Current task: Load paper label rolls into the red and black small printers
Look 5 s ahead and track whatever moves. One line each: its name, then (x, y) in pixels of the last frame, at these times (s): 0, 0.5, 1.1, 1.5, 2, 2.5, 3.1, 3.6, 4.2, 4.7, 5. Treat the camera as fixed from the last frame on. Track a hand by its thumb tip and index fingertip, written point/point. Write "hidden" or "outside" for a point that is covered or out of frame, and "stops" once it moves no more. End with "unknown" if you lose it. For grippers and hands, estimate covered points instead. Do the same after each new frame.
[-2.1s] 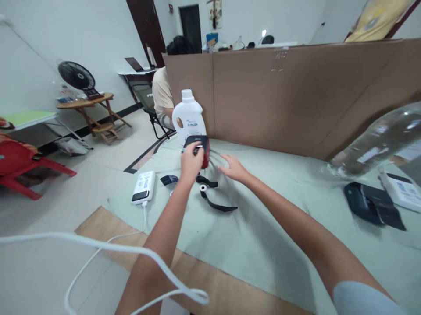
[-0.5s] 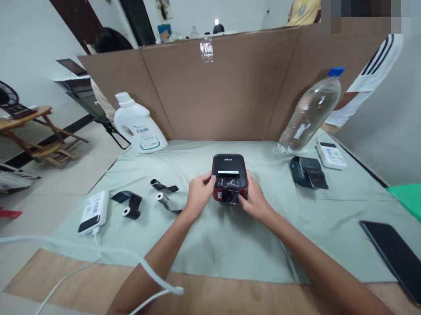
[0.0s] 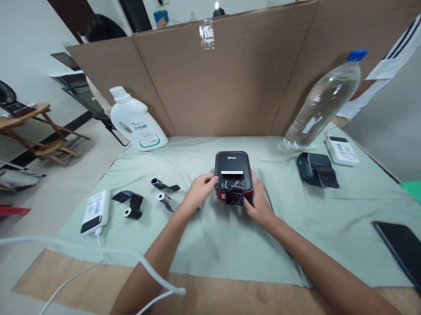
black label roll with white core: hidden (233, 180) (233, 166) (231, 171) (234, 169) (230, 166) (191, 165) (129, 211) (149, 197) stops
left hand: (218, 176)/(210, 187) (218, 172)/(210, 181) (227, 172)/(232, 167) (204, 174)/(209, 170) (234, 173)/(234, 168) (233, 161)/(232, 164) (197, 167)/(190, 160) (136, 206)/(131, 210) (151, 188)/(143, 189) (149, 196)/(154, 189) (163, 202)/(167, 192)

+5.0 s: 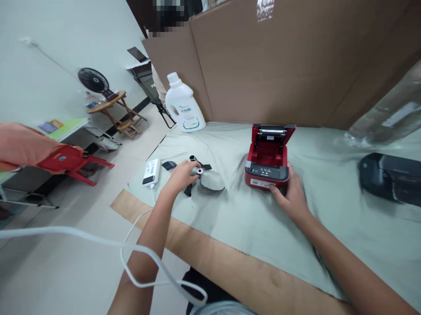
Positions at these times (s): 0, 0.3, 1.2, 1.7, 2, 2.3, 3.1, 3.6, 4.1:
black label roll with white core: (198, 171) (209, 171) (267, 156) (266, 157) (266, 161) (267, 162) hidden hidden hidden
left hand: (197, 176)/(201, 169) (210, 173)/(215, 166) (262, 176)/(257, 155) (261, 173)/(257, 156) (262, 172)/(257, 158) (266, 173)/(261, 163) (267, 174)/(261, 175) (265, 167)/(260, 168) (256, 160)/(246, 161)
right hand: (269, 185)/(287, 162) (272, 187)/(285, 158) (276, 155)/(273, 155) (271, 155)/(270, 154) (280, 147)/(281, 149) (290, 131)/(288, 135) (285, 158)/(286, 148) (284, 161)/(284, 147) (284, 162)/(284, 147)

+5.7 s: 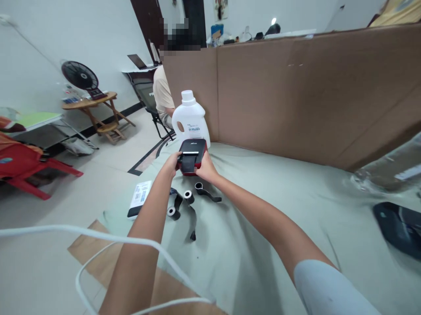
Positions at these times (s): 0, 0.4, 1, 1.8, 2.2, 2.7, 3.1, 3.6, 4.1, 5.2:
small black printer: (399, 227) (399, 227) (404, 231) (280, 206) (280, 205) (279, 206) (280, 204) (283, 201) stops
black label roll with white core: hidden hidden hidden hidden hidden hidden hidden (285, 199) (282, 197) (223, 180)
left hand: (183, 153)/(183, 154) (175, 147)/(177, 142) (323, 307)/(327, 277) (311, 280)/(316, 277) (262, 203)/(270, 194) (257, 204)/(267, 197) (266, 199)/(269, 194) (273, 205)/(271, 195) (273, 205)/(271, 195) unknown

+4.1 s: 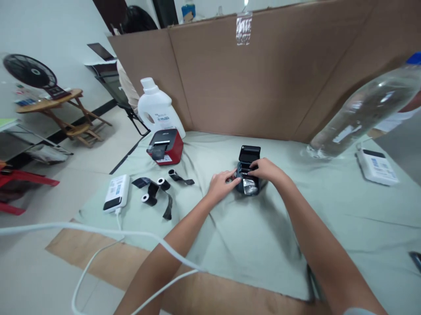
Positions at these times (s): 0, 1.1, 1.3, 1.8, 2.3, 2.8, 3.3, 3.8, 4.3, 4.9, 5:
black label roll with white core: (149, 199) (149, 199) (149, 199) (154, 191) (256, 163) (253, 171) (250, 169) (248, 174) (248, 179) hidden hidden
black label roll with white core: (249, 171) (195, 163) stops
right hand: (248, 172)/(248, 169) (185, 162)/(190, 155) (137, 192)/(144, 182) (159, 197)/(151, 192) (249, 165)/(256, 153) (256, 170)/(254, 167) (258, 167)/(249, 165) (260, 179)/(252, 174) (255, 167)/(253, 166) (250, 170)/(249, 161) (250, 170)/(250, 161)

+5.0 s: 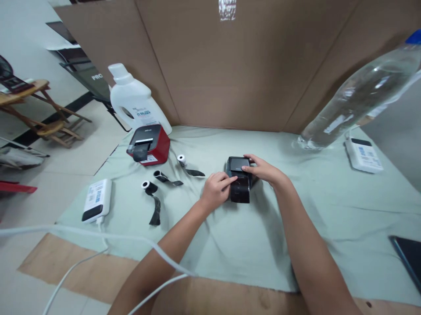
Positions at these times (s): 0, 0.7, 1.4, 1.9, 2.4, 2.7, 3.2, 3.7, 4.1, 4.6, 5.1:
red and black label printer: (150, 145) (150, 145) (150, 145) (150, 145) (150, 145) (150, 145) (203, 139) (241, 161) stops
small black printer: (239, 175) (237, 174) (321, 171) (344, 179) stops
left hand: (229, 181)/(238, 177) (229, 166)/(227, 159) (228, 170)/(229, 163) (223, 158)/(222, 157) (127, 148)/(126, 146) (132, 147)/(136, 147) (183, 140)/(189, 138) (227, 161)/(230, 159) (225, 161)/(225, 163) (227, 161)/(218, 166) (226, 161)/(220, 166)
right hand: (242, 166)/(242, 157) (236, 167)/(246, 150) (307, 173)/(325, 156) (302, 165)/(330, 146) (158, 154)/(167, 146) (154, 160)/(163, 142) (199, 162)/(212, 130) (241, 178)/(254, 156) stops

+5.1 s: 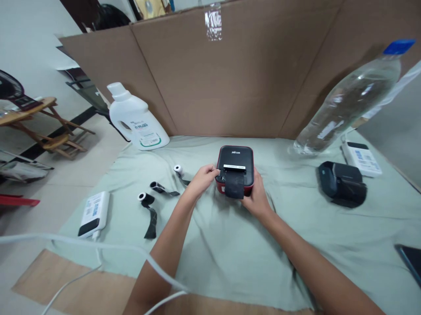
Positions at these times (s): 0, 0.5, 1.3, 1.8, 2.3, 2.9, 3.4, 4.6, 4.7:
black label roll with white core: hidden hidden (236, 160) (237, 163) (239, 163) (235, 158) (231, 166) (141, 162) (142, 166)
left hand: (220, 171)/(214, 176) (221, 171)/(214, 176) (228, 156)/(227, 159) (240, 158)/(237, 153) (231, 160)/(232, 165) (229, 161)/(231, 154) (228, 162)/(236, 162) (144, 166)/(142, 164) (144, 168)/(142, 162)

